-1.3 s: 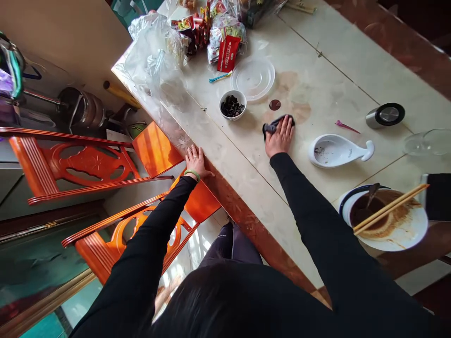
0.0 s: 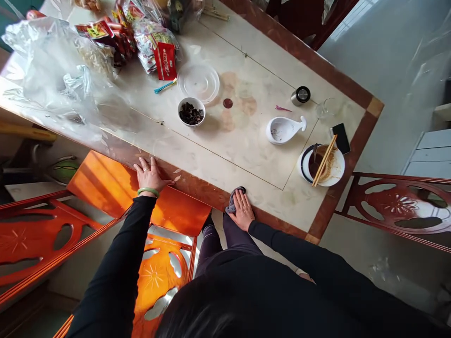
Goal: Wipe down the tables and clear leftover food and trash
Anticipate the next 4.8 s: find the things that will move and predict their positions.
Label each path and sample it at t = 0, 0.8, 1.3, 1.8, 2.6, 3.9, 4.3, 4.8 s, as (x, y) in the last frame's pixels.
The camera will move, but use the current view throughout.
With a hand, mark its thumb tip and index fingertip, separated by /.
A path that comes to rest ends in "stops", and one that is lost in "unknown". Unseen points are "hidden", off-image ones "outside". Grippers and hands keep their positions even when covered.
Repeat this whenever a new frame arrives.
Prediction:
gray and green cleaning cloth: (235, 199) (233, 195) (209, 176) (248, 123) (254, 117) (237, 145) stops
small pink plastic utensil: (283, 108) (283, 108) (283, 108) (283, 108) (283, 108) (277, 110) (270, 149) (285, 168)
left hand: (178, 180)/(149, 158) (181, 184)/(154, 160) (176, 185)/(153, 159) (178, 184)/(151, 159) (177, 185)/(147, 160) (180, 172)/(150, 151) stops
right hand: (230, 213)/(232, 196) (226, 208)/(226, 191) (204, 188)/(198, 172) (241, 130)/(250, 118) (247, 117)/(259, 108) (276, 110)/(275, 108) (268, 151)/(269, 150) (277, 171)/(283, 164)

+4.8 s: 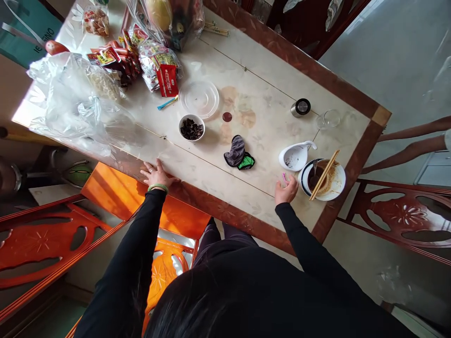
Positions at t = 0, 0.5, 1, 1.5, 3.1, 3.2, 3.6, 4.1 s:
gray and green cleaning cloth: (239, 154) (231, 150) (236, 147) (288, 125) (236, 133) (236, 133) (232, 127) (256, 97)
steel tumbler with black lid: (301, 107) (301, 107) (301, 107) (301, 107) (308, 135) stops
right hand: (277, 181)/(283, 174) (231, 160)/(225, 155) (231, 161)/(232, 149) (288, 126)/(285, 112) (300, 137)/(313, 130) (296, 132)/(307, 124) (232, 138)/(226, 131) (253, 113)/(250, 98)

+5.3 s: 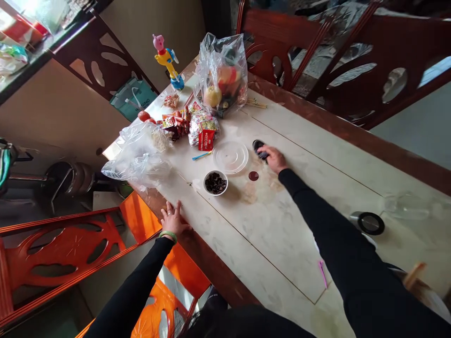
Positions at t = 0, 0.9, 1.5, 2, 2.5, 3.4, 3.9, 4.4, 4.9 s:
gray and green cleaning cloth: (261, 149) (256, 157) (253, 163) (267, 177) (259, 195) (242, 232) (280, 266) (221, 209) (220, 229)
left hand: (190, 228)/(177, 201) (187, 228)/(175, 203) (196, 228)/(178, 200) (199, 228)/(180, 199) stops

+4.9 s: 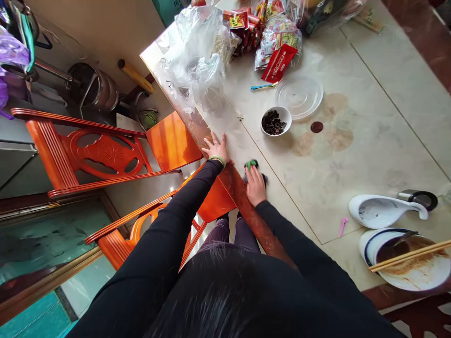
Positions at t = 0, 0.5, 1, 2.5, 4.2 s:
gray and green cleaning cloth: (253, 171) (266, 179) (272, 172) (221, 142) (231, 148)
left hand: (233, 164)/(223, 134) (228, 163)/(223, 136) (226, 177)/(212, 149) (222, 171)/(204, 148) unknown
right hand: (248, 181)/(243, 168) (265, 190)/(258, 177) (269, 181)/(265, 167) (228, 155)/(217, 147) (222, 229)/(225, 231)

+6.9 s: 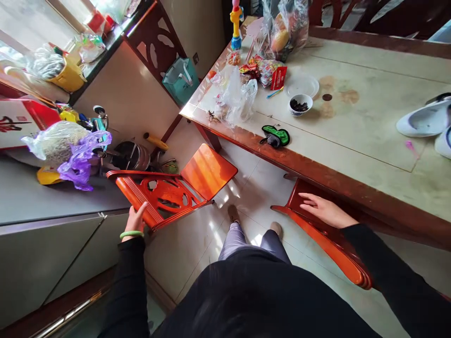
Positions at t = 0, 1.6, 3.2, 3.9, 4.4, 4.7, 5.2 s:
small white bowl of dark food: (300, 104) (302, 101) (419, 128) (402, 93) stops
carved red wooden chair: (176, 191) (179, 145) stops
clear plastic bag with a pale bun: (240, 101) hidden (233, 110) (252, 118) (259, 115) (254, 111) (252, 115)
right hand: (300, 203)/(297, 195) (293, 120)/(295, 117) (416, 143)/(391, 150) (267, 101)/(266, 103) (273, 88)/(268, 98) (273, 74)/(264, 85) (258, 110)/(262, 93)

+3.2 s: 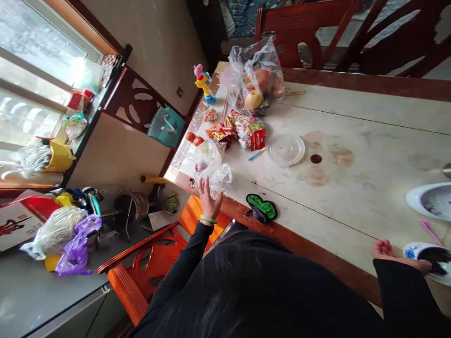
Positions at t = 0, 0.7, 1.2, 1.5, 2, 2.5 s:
small white bowl of dark food: (431, 263) (395, 254) stops
clear plastic bag with a pale bun: (217, 178) (237, 174) (240, 176) (232, 178) (230, 181) (241, 176)
left hand: (220, 192)/(207, 177) (225, 208)/(227, 200) (242, 186)/(236, 175) (222, 177)/(226, 176) (219, 177)/(226, 174) (245, 195)/(249, 188)
right hand: (435, 240)/(402, 242) (250, 171)/(250, 171) (252, 172)/(249, 174) (246, 171)/(241, 171) (238, 197)/(242, 171) (247, 164)/(240, 174)

